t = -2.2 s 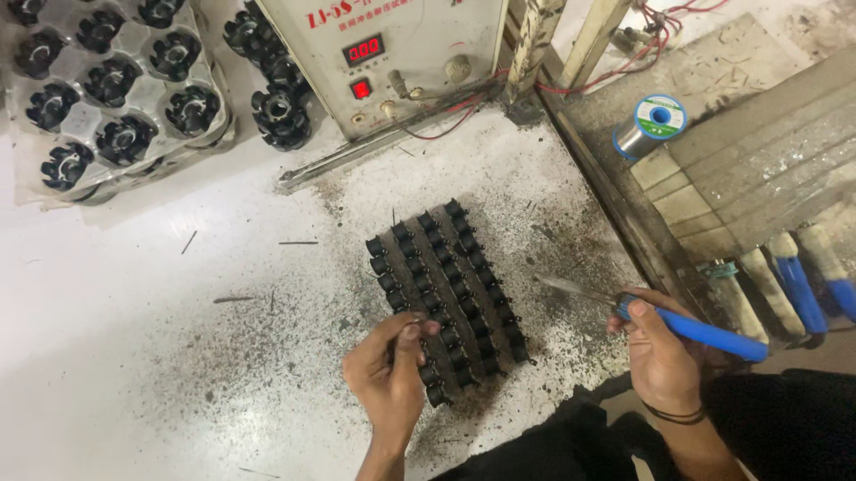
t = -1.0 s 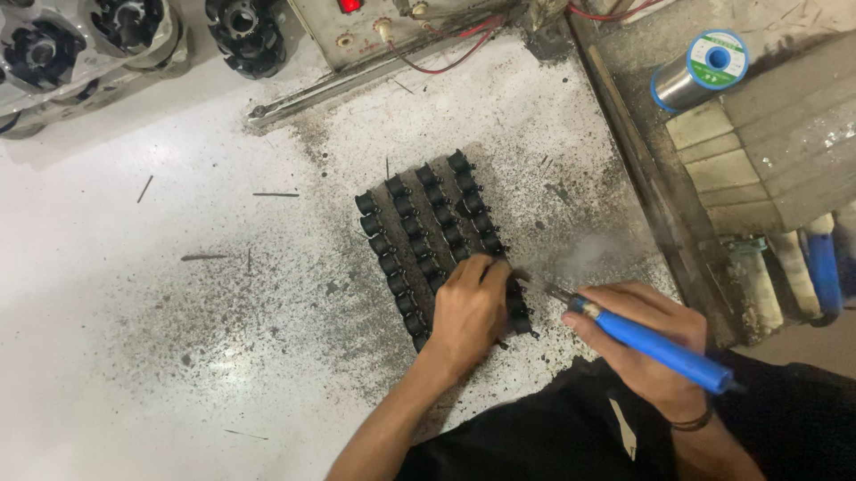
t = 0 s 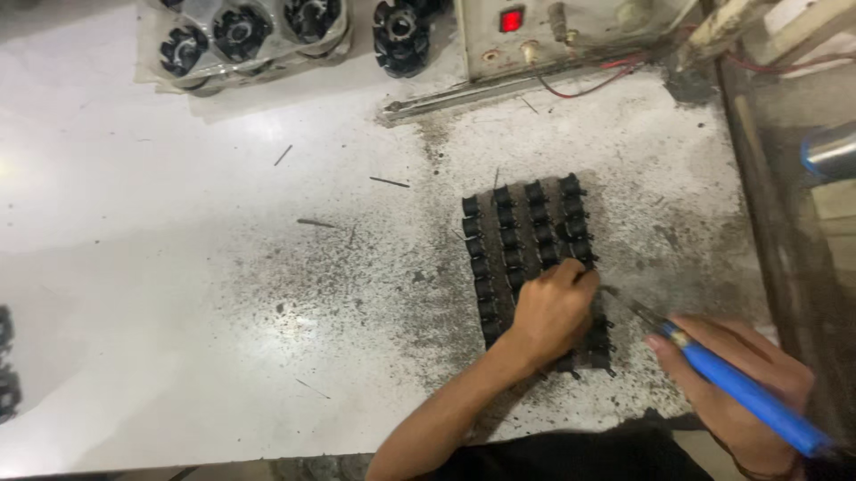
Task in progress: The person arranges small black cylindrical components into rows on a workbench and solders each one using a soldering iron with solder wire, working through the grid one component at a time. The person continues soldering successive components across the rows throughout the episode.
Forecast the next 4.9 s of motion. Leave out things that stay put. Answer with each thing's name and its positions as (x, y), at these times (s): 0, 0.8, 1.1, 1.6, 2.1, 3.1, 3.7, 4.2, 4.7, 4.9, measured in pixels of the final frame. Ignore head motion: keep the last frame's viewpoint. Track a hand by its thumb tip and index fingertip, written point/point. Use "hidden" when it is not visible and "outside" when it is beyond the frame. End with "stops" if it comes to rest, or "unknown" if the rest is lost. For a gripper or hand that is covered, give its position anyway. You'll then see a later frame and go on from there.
blue-handled soldering iron: (704, 361) (732, 340) (723, 326) (710, 324) (740, 306) (742, 279) (720, 260) (738, 242) (725, 225) (721, 218)
thin solder wire strand: (598, 281) (582, 261) (587, 262) (591, 262) (589, 199) (573, 194) (585, 214) (564, 118) (579, 190) (584, 190)
left hand: (575, 301)/(587, 283) (558, 270)/(573, 259) (566, 269)/(578, 259) (570, 280)/(582, 265) (559, 227)/(572, 214) (545, 212)/(557, 202) (562, 236)/(572, 224) (543, 155)/(550, 146) (558, 205)/(570, 196) (563, 207)/(574, 195)
right hand: (657, 341)/(680, 319) (698, 323)/(695, 306) (688, 314)/(693, 296) (658, 307)/(676, 286) (700, 289)/(703, 272) (702, 262)/(705, 246) (670, 246)/(681, 228) (699, 230)/(701, 214) (680, 216)/(686, 200) (672, 210)/(680, 195)

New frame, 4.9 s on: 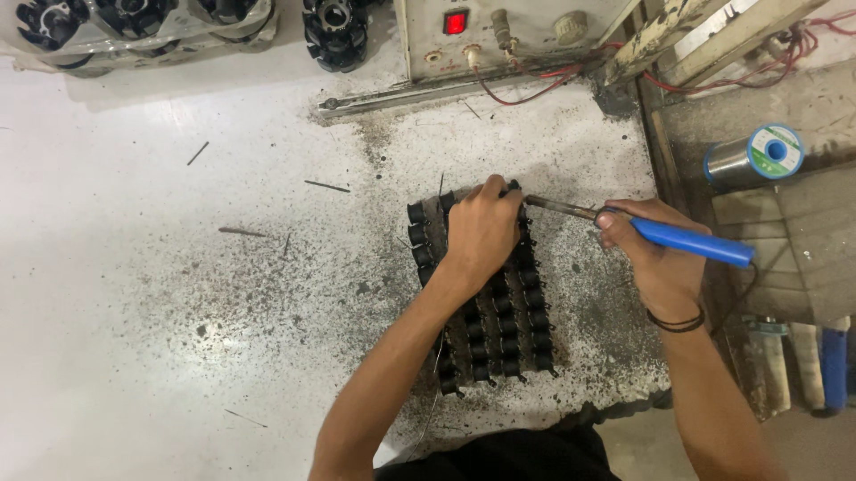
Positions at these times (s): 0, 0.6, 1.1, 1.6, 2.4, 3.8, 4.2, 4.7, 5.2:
blue-handled soldering iron: (642, 227) (618, 245) (607, 236) (601, 231) (605, 263) (638, 308) (627, 320) (640, 323) (633, 350)
thin solder wire strand: (523, 196) (471, 205) (486, 202) (488, 200) (494, 222) (483, 253) (501, 270) (495, 265) (507, 294)
left hand: (503, 212)/(513, 201) (453, 225)/(467, 202) (467, 220)/(473, 211) (477, 216)/(481, 206) (475, 246)/(483, 233) (465, 272)/(475, 256) (480, 286)/(493, 267) (477, 283)/(484, 269) (484, 311)/(498, 290)
right hand: (601, 219)/(608, 205) (582, 236)/(587, 219) (567, 228)/(574, 212) (563, 226)/(574, 206) (563, 253)/(573, 235) (603, 295)/(610, 273) (590, 308)/(599, 290) (591, 311)/(605, 287) (594, 335)/(605, 318)

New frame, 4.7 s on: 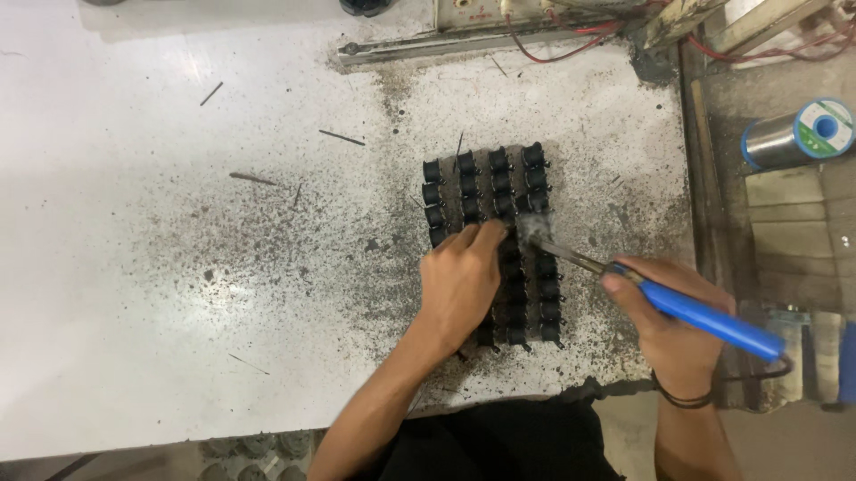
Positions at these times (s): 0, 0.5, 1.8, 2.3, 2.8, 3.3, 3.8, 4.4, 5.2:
blue-handled soldering iron: (655, 294) (644, 322) (651, 347) (645, 354) (630, 354) (643, 387) (621, 389) (639, 427) (637, 456)
thin solder wire strand: (508, 227) (518, 259) (520, 278) (522, 276) (520, 276) (518, 305) (528, 303) (513, 331) (505, 346)
left hand: (488, 245)/(497, 231) (493, 275)/(509, 255) (498, 293)/(510, 275) (501, 296)/(514, 275) (503, 293)/(511, 276) (496, 311)/(510, 298) (510, 317)/(518, 303) (493, 342)/(507, 325) (473, 359)/(496, 337)
right hand: (605, 278)/(622, 256) (605, 305)/(617, 289) (612, 328)/(624, 308) (603, 333)/(617, 310) (591, 335)/(609, 312) (609, 365)/(619, 345) (581, 372)/(597, 347) (602, 404)/(615, 382) (603, 430)/(618, 410)

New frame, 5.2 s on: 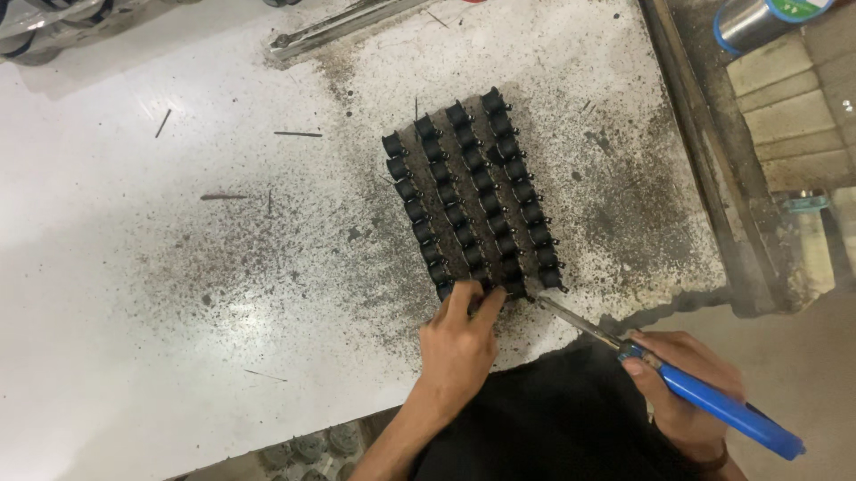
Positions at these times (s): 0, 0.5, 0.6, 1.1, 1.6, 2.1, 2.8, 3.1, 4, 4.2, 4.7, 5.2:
blue-handled soldering iron: (667, 374) (657, 385) (652, 386) (665, 378) (631, 384) (602, 397) (626, 353) (625, 351) (631, 320) (623, 321) (604, 317) (620, 289)
thin solder wire strand: (508, 294) (521, 298) (521, 298) (510, 296) (480, 310) (494, 307) (486, 288) (488, 286) (432, 269) (474, 262) (485, 258) (437, 222)
left hand: (480, 315)/(497, 288) (504, 316)/(514, 299) (504, 316)/(512, 300) (492, 314)/(505, 295) (466, 327)/(471, 309) (478, 333)/(485, 307) (467, 310)/(477, 284) (472, 306)/(479, 285) (417, 295)/(420, 265) (452, 284)/(466, 256) (475, 284)/(479, 260) (415, 262)/(428, 234)
right hand: (627, 356)/(639, 332) (610, 361)/(624, 337) (607, 365)/(623, 340) (619, 358)/(630, 330) (589, 369)/(603, 345) (563, 378)/(579, 349) (586, 334)/(599, 312) (587, 335)/(599, 311) (595, 307)/(604, 287) (582, 307)/(594, 281) (559, 307)/(573, 279) (583, 274)/(590, 253)

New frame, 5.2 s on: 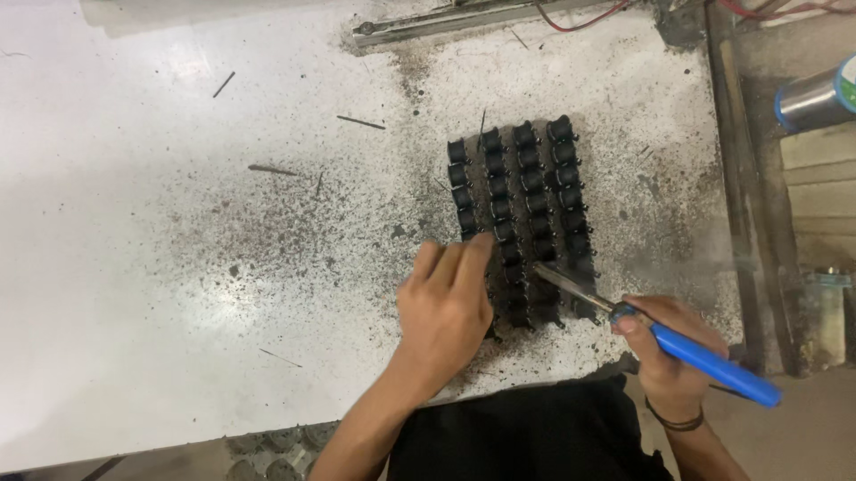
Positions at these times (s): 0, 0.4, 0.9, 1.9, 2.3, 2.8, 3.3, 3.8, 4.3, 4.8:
blue-handled soldering iron: (659, 335) (648, 327) (661, 303) (658, 275) (639, 272) (643, 261) (641, 244) (625, 241) (653, 222) (632, 208)
thin solder wire strand: (494, 240) (520, 262) (504, 252) (509, 233) (509, 215) (512, 215) (506, 185) (511, 185) (466, 117) (502, 160)
left hand: (464, 275)/(484, 251) (495, 282)/(509, 259) (483, 265)/(491, 254) (477, 253)/(495, 236) (485, 235)/(499, 213) (491, 241)/(508, 215) (479, 205)/(498, 182) (489, 211)/(500, 195) (420, 142)/(455, 133) (477, 177)/(488, 158)
right hand: (625, 315)/(632, 296) (605, 307)/(618, 285) (627, 286)/(631, 268) (620, 260)/(625, 243) (598, 259)/(611, 238) (596, 249)/(608, 224) (604, 230)/(612, 210) (584, 226)/(596, 206) (623, 205)/(625, 191) (594, 197)/(602, 176)

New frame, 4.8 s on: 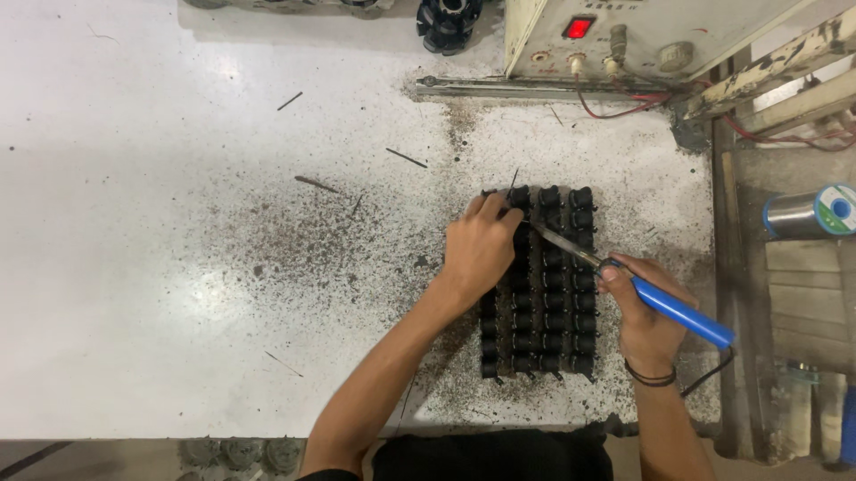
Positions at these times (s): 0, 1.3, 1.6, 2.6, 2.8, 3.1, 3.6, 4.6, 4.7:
blue-handled soldering iron: (637, 286) (640, 254) (636, 251) (608, 251) (605, 251) (601, 251) (597, 254) (607, 282) (605, 280)
thin solder wire strand: (524, 220) (526, 202) (529, 202) (494, 209) (494, 208) (495, 205) (496, 205) (491, 229) (493, 231)
left hand: (499, 232)/(512, 216) (501, 216)/(511, 209) (508, 220)/(515, 211) (469, 225)/(481, 212) (474, 226)/(482, 214) (474, 224)/(481, 217) (476, 226)/(483, 218) (468, 247)/(481, 226) (472, 247)/(483, 227)
right hand: (604, 269)/(613, 252) (609, 240)/(616, 222) (603, 238)/(609, 222) (578, 240)/(583, 223) (574, 239)/(580, 222) (566, 237)/(574, 221) (563, 239)/(570, 225) (575, 268)/(583, 250) (573, 266)/(581, 249)

